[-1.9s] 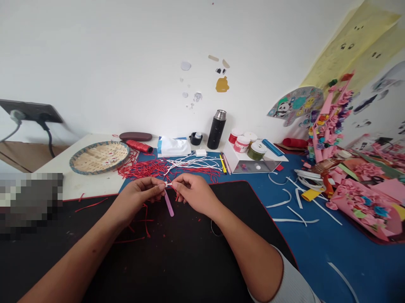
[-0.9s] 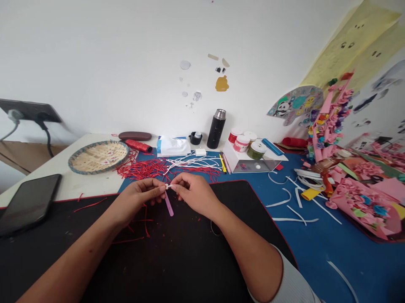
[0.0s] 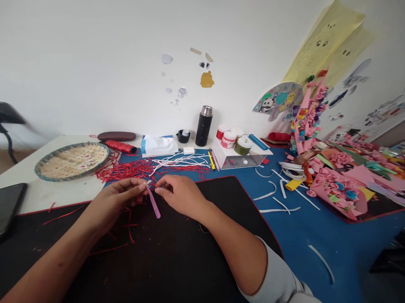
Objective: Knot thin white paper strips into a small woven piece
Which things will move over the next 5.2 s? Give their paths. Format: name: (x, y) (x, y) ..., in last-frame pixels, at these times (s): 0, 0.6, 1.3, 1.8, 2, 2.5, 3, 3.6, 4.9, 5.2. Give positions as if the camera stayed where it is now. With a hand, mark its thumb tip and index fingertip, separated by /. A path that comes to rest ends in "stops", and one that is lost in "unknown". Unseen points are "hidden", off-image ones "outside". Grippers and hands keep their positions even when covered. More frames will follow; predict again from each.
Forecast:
left hand: (149, 186)/(148, 186) (147, 182)/(144, 184) (156, 188)/(152, 188) (157, 190)/(155, 192) (158, 192)/(156, 192) (148, 185)/(150, 181) (150, 186)/(149, 185) unknown

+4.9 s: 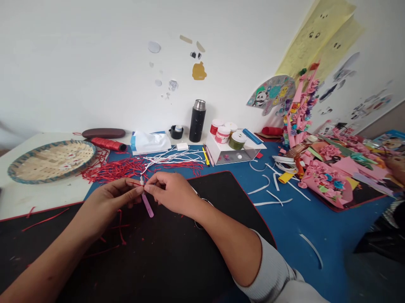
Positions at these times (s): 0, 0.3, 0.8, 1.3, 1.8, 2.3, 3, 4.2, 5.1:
pink tweezers: (147, 204) (147, 204) (146, 203) (147, 204) (146, 205) (145, 205) (145, 204) (145, 193) (151, 181)
small woven piece of white paper strips: (142, 183) (142, 184) (139, 181) (144, 183) (146, 185) (147, 185) (145, 184) (119, 172) (118, 172)
left hand: (148, 187)/(145, 189) (149, 189)/(145, 189) (145, 186)/(142, 188) (149, 190)/(145, 193) (150, 193)/(146, 194) (153, 193)/(146, 195) (148, 189)/(142, 191) (128, 175)/(125, 180) (127, 175)/(125, 181)

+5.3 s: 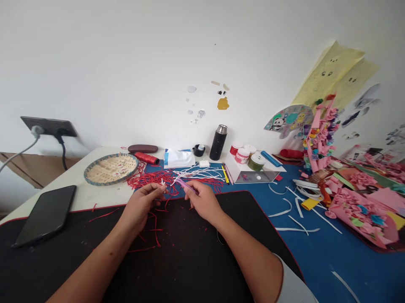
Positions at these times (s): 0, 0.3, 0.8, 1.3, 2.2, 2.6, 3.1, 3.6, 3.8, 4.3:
pink tweezers: (185, 187) (184, 187) (181, 190) (181, 190) (180, 191) (180, 196) (179, 201) (183, 187) (187, 186) (187, 186)
small woven piece of white paper strips: (163, 183) (166, 185) (169, 186) (170, 186) (171, 186) (171, 185) (171, 184) (170, 184) (173, 186) (178, 194)
left hand: (169, 186)/(164, 192) (172, 188)/(167, 192) (175, 191)/(168, 194) (175, 190)/(169, 194) (176, 190)/(172, 188) (176, 189)/(171, 187) (176, 188)/(171, 186) (175, 188)/(169, 185) (176, 190)/(171, 187) (182, 198)/(179, 191)
right hand: (185, 188)/(182, 189) (185, 188)/(180, 188) (183, 191)/(176, 189) (183, 192)/(177, 189) (183, 194)/(178, 193) (179, 196)/(178, 207) (175, 198)/(173, 208) (180, 189)/(179, 193) stops

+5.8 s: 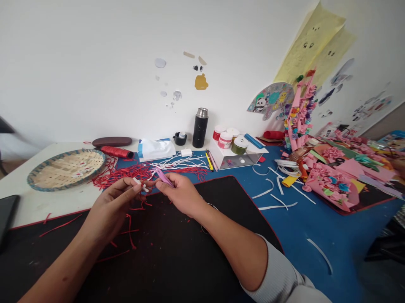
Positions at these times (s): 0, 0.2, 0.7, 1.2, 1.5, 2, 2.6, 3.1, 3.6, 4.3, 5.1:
pink tweezers: (164, 178) (164, 179) (158, 180) (156, 181) (155, 182) (155, 184) (157, 186) (156, 187) (157, 188) (154, 189) (153, 188)
left hand: (144, 185)/(139, 186) (144, 184)/(140, 186) (144, 184)/(141, 187) (142, 182)/(140, 183) (144, 183)/(143, 184) (144, 184)/(144, 184) (148, 189)/(147, 182) (147, 190)/(147, 185) (151, 189)/(152, 183) (152, 186)/(149, 181) (150, 183)/(148, 179)
right hand: (155, 182)/(156, 187) (153, 182)/(157, 188) (154, 180)/(151, 187) (154, 184)/(149, 189) (154, 184)/(150, 190) (155, 185)/(151, 188) (158, 188)/(155, 188) (159, 189)/(155, 187) (160, 190)/(160, 193) (154, 191)/(154, 205) (151, 192)/(151, 204)

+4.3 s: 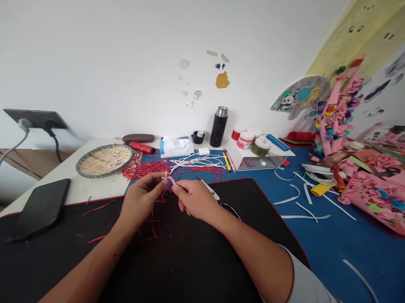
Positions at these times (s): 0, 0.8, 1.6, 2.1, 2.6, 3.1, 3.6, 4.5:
pink tweezers: (174, 184) (174, 183) (183, 173) (181, 176) (180, 178) (181, 177) (178, 177) (173, 184)
small woven piece of white paper strips: (166, 177) (166, 176) (170, 179) (172, 183) (171, 183) (172, 182) (166, 177) (160, 176)
left hand: (173, 181)/(170, 176) (171, 178)/(169, 174) (172, 182)/(168, 178) (174, 185)/(169, 181) (174, 184)/(167, 183) (173, 184)/(169, 181) (170, 180)/(168, 176) (162, 178)/(161, 174)
right hand: (174, 186)/(173, 199) (171, 187)/(171, 198) (177, 176)/(179, 181) (174, 181)/(177, 184) (174, 183)/(178, 186) (175, 180)/(177, 184) (177, 177)/(175, 184) (171, 185)/(176, 198)

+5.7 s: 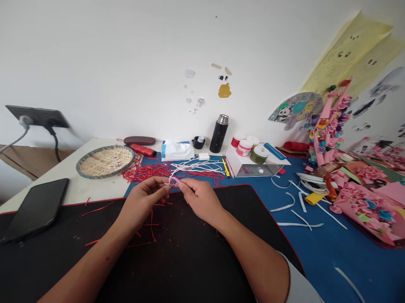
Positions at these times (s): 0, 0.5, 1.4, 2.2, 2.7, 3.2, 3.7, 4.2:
pink tweezers: (178, 182) (179, 181) (178, 184) (178, 188) (177, 187) (176, 186) (177, 187) (185, 177)
right hand: (179, 183)/(176, 193) (179, 183)/(176, 193) (179, 185)/(178, 193) (178, 188)/(178, 196) (177, 189)/(179, 198) (177, 189)/(178, 197) (177, 189)/(178, 198) (181, 179)/(179, 183)

